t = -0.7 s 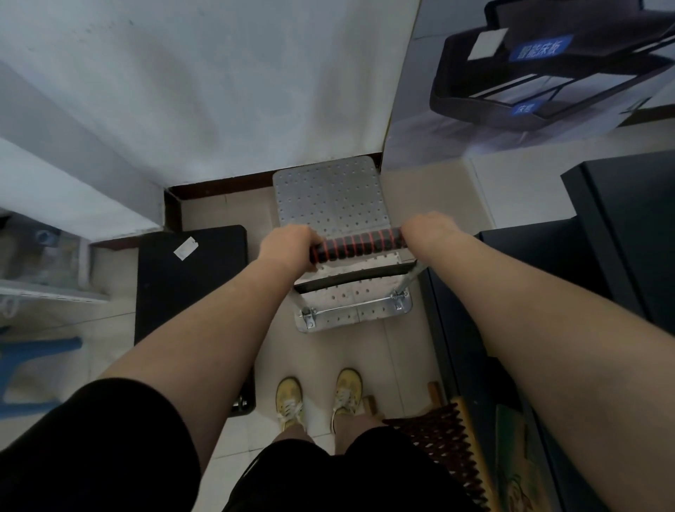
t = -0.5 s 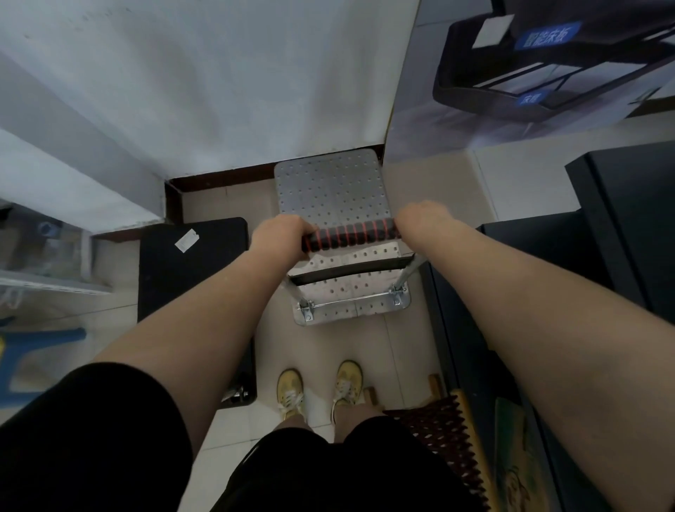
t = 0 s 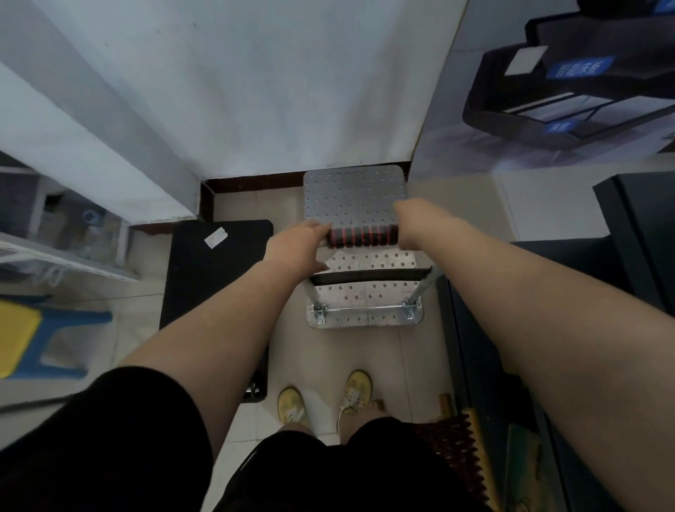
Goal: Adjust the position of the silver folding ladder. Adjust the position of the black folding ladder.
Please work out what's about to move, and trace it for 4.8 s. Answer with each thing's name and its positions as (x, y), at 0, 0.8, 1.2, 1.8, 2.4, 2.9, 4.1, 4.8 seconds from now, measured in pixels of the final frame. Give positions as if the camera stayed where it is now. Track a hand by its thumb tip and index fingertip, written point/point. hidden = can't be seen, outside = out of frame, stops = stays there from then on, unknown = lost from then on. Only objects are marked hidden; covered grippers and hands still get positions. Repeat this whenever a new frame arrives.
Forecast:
black folding platform cart: (211, 287) (211, 287) (211, 287) (2, 463) (30, 474) (63, 431) (121, 317) (118, 285)
left hand: (326, 264)/(330, 227) outside outside outside outside outside/(10, 441) (53, 336)/(74, 322) (58, 300)/(81, 289)
right hand: (404, 239)/(399, 224) (97, 353)/(101, 311) outside/(15, 384) (53, 490)/(79, 461) (91, 503)/(113, 476) (127, 462)/(148, 437) (192, 337)/(194, 323) (190, 300)/(192, 288)

